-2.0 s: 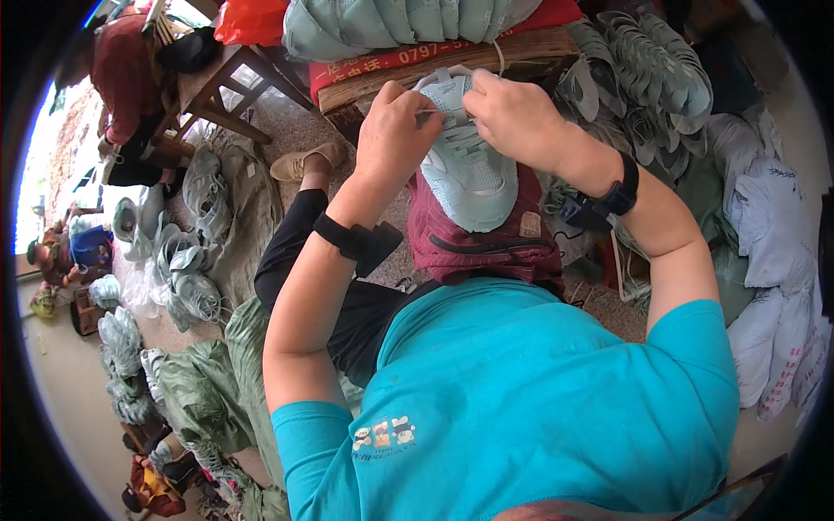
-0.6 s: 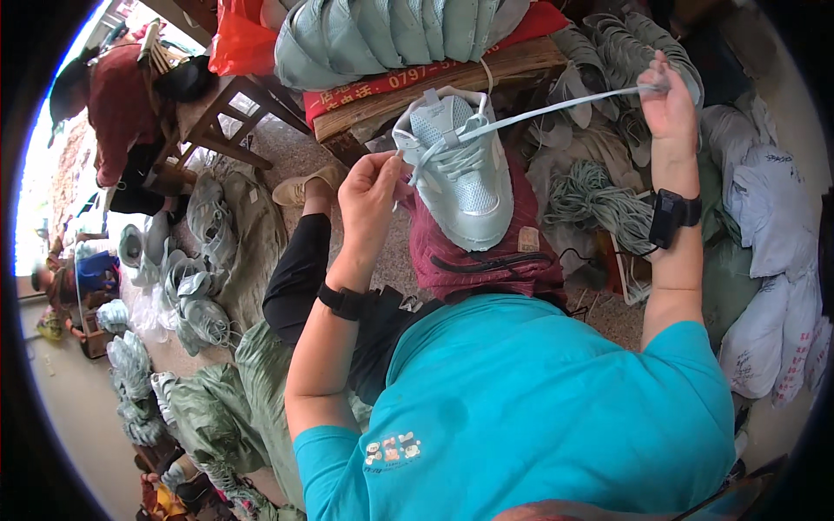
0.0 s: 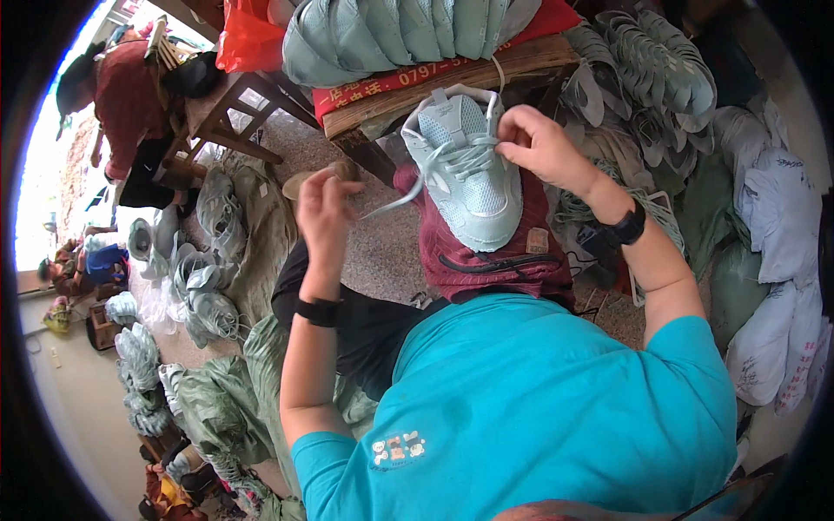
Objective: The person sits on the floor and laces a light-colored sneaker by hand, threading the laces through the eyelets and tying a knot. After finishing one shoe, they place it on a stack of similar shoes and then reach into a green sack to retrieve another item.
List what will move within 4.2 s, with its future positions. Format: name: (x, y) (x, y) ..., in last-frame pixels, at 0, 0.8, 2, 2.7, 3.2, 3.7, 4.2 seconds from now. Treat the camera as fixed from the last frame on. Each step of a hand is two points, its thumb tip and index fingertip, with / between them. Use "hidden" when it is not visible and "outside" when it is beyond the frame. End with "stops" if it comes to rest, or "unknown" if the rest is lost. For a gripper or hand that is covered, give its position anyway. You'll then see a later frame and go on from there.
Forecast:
light blue sneaker upper: (468, 172) (471, 172) (469, 175) (494, 155) (463, 184) (466, 170) (466, 173)
left hand: (333, 177)/(336, 173) (428, 156)/(418, 145) (475, 125)/(475, 116) (507, 121)/(502, 117) (411, 121)/(422, 117) (329, 152)/(339, 157) (400, 148)/(399, 144)
right hand: (505, 148)/(507, 135) (631, 109)/(621, 103) (498, 126)/(495, 116) (524, 104)/(521, 88) (437, 183)/(425, 172) (515, 73)/(504, 85) (501, 111)/(506, 130)

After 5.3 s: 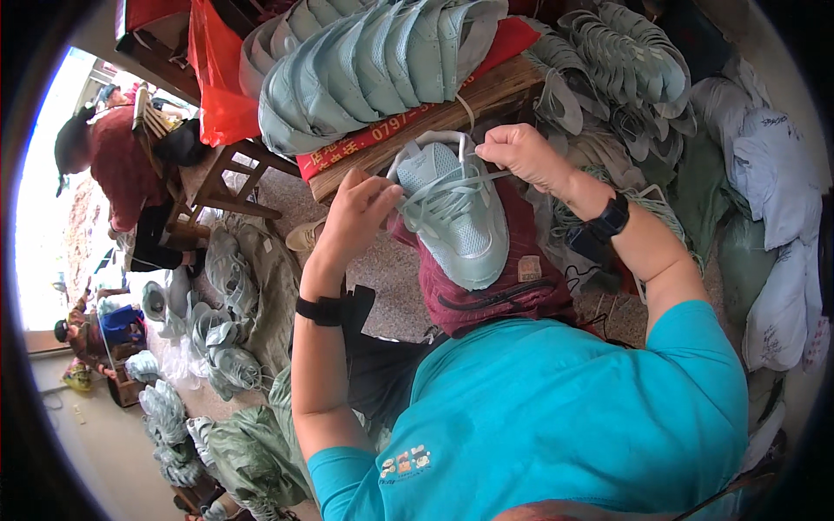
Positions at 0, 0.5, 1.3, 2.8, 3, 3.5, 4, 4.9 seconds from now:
light blue sneaker upper: (453, 212) (465, 218) (455, 207) (531, 88) (533, 91) (533, 80) stops
light blue shoelace: (446, 193) (465, 185) (453, 192) hidden hidden (509, 99) hidden hidden
left hand: (396, 197)/(393, 191) (447, 165)/(444, 150) (409, 187)/(387, 159) (454, 105)/(464, 106) (457, 114)/(456, 112) (466, 125)/(466, 121) (477, 110)/(480, 108) (493, 132)/(496, 119)
right hand: (477, 150)/(497, 163) (468, 153)/(487, 168) (480, 125)/(453, 145) (492, 65)/(471, 104) (483, 72)/(468, 101) (538, 33)/(484, 63) (483, 40)/(462, 86) (482, 51)/(478, 63)

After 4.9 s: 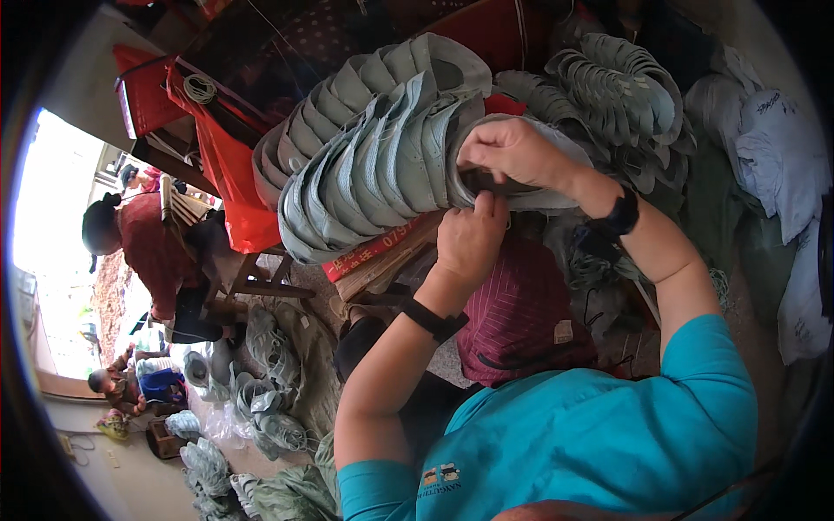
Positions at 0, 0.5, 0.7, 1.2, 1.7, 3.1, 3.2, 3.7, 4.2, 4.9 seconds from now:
light blue sneaker upper: (519, 167) (526, 151) (506, 140) (460, 139) (475, 137) (480, 143) (476, 149) (469, 152) stops
stack of light blue shoe uppers: (378, 172) (378, 172) (400, 167) (386, 173) (385, 168) (382, 176) (382, 180) stops
stack of light blue shoe uppers: (365, 91) (365, 91) (365, 91) (365, 91) (365, 91) (349, 102) (347, 107) (327, 108) (308, 131) (308, 131)
white tie string: hidden hidden hidden hidden (490, 181) (494, 214) (492, 218) (467, 167) (381, 80) (354, 66)
left hand: (492, 221)/(493, 208) (502, 236)/(510, 207) (369, 222)/(352, 193) (371, 191)/(342, 161) (471, 195)/(478, 173) (475, 204)/(485, 180) (466, 210)/(483, 184) (448, 148)/(459, 146) (360, 58)/(381, 57) (346, 71)/(361, 88)
right hand: (465, 154)/(465, 162) (454, 182)/(471, 178) (452, 183)/(470, 179) (435, 212)/(425, 193) (507, 160)/(486, 170) (425, 96)/(424, 103) (415, 95)/(420, 103) (335, 56)/(346, 59) (396, 43)/(391, 48) (367, 110)/(375, 116)

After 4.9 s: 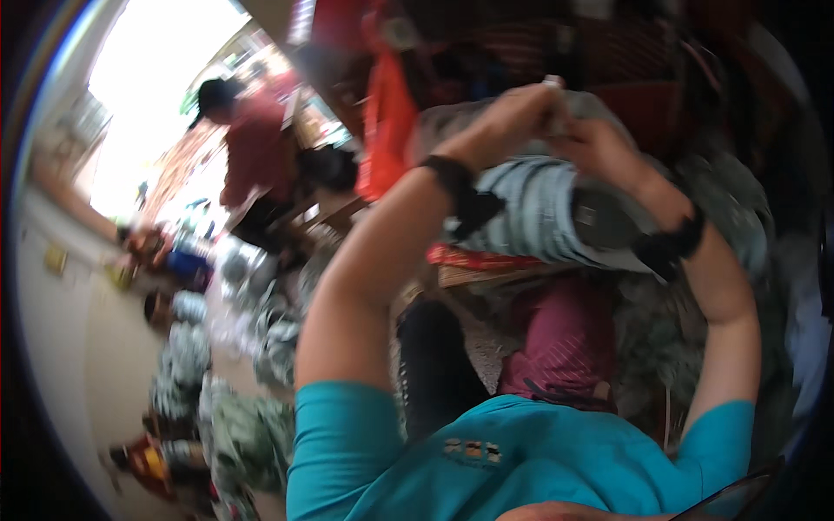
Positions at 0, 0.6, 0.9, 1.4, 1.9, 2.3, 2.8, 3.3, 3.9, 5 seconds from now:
light blue sneaker upper: (606, 221) (606, 221) (606, 221) (606, 221) (611, 211) (561, 125) hidden hidden hidden hidden
stack of light blue shoe uppers: (541, 208) (541, 208) (541, 208) (541, 208) (547, 206) (518, 155) (555, 290) (571, 372) (562, 354) (548, 338)
stack of light blue shoe uppers: (469, 124) (469, 124) (469, 124) (469, 124) (542, 122) (557, 49) (596, 166) (594, 246) (604, 229) (600, 204)
white tie string: (555, 98) (571, 147) (558, 125) (555, 145) (571, 155) (437, 17) (441, 188) (702, 379) (689, 328) (604, 347)
left hand: (553, 101)/(557, 120) (534, 68)/(563, 123) (520, 70)/(559, 114) (453, 105)/(433, 117) (495, 47)/(490, 77) outside (330, 128)/(340, 156) (722, 38)/(647, 210) (635, 345)/(642, 308) (609, 297)/(631, 294)
right hand: (552, 140)/(553, 147) (562, 128)/(555, 128) (577, 133)/(577, 142) (654, 177)/(665, 193) (623, 110)/(620, 134) outside/(552, 16) (712, 225)/(706, 244) (756, 304)/(759, 327) (780, 289)/(776, 336) (631, 300)/(617, 291)

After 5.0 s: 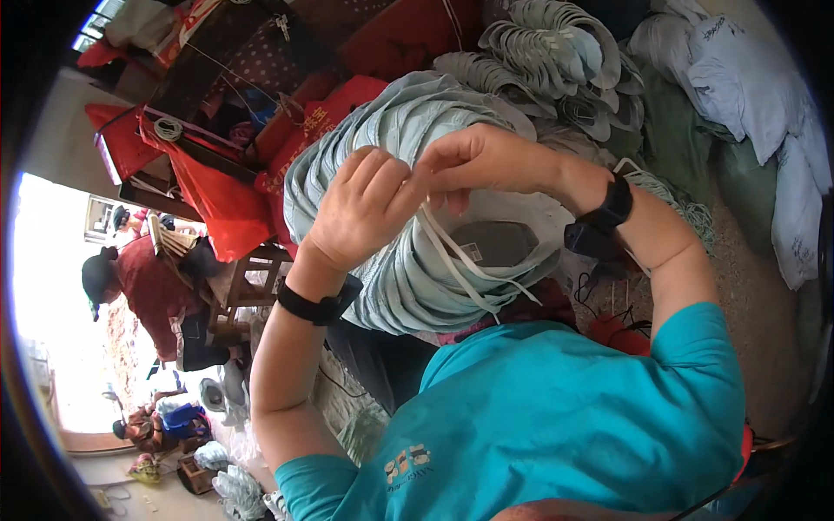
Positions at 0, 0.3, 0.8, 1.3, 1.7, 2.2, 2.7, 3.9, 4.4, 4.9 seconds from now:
stack of light blue shoe uppers: (430, 267) (421, 273) (424, 274) (400, 283) (413, 190) (475, 76) hidden hidden hidden hidden
stack of light blue shoe uppers: (391, 128) (392, 141) (394, 154) (394, 169) (445, 57) (507, 37) hidden hidden hidden hidden
white tie string: (443, 241) (431, 215) (431, 218) (408, 237) (432, 148) hidden hidden hidden hidden hidden
green woven sack: (339, 448) (339, 448) (339, 448) (339, 448) (339, 448) (339, 448) (339, 448) (402, 504) outside outside
left hand: (410, 197)/(422, 179) (400, 211)/(393, 214) (317, 310)/(316, 305) (285, 309)/(314, 277) (218, 247)/(261, 168) (284, 313)/(311, 288) (336, 444)/(341, 439) (399, 519)/(394, 510) outside/(367, 517) outside
right hand: (432, 184)/(420, 186) (462, 181)/(459, 173) (482, 193)/(472, 181) (422, 208)/(409, 188) (512, 119)/(501, 105) (484, 84)/(503, 88) (534, 98)/(533, 85) (367, 317)/(364, 320) (383, 473)/(363, 484) (334, 471)/(332, 473)

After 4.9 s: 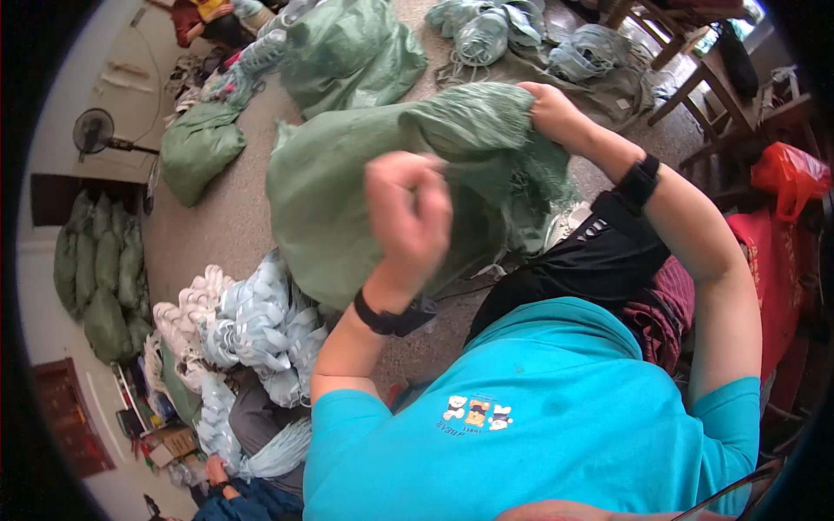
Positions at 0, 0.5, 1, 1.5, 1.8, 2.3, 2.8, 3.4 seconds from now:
green woven sack: (404, 189) (408, 183) (402, 175) (422, 165) stops
tied bundle of blue-gray shoe uppers: hidden (463, 180) (463, 180) (447, 174) (463, 169) (527, 152) (573, 174) (564, 176)
left hand: (437, 177)/(429, 159) (406, 233)/(408, 228) (425, 197)/(427, 195) (407, 222)/(394, 211) (403, 229)/(394, 222) (478, 142)/(483, 149) (574, 125)/(580, 131) (432, 254)/(467, 222)
right hand: (509, 109)/(500, 102) (506, 110)/(489, 100) (460, 76)/(455, 73) (444, 74)/(436, 59) (490, 86)/(485, 90) (513, 206)/(516, 174) (565, 157)/(570, 128) (602, 138)/(602, 135)

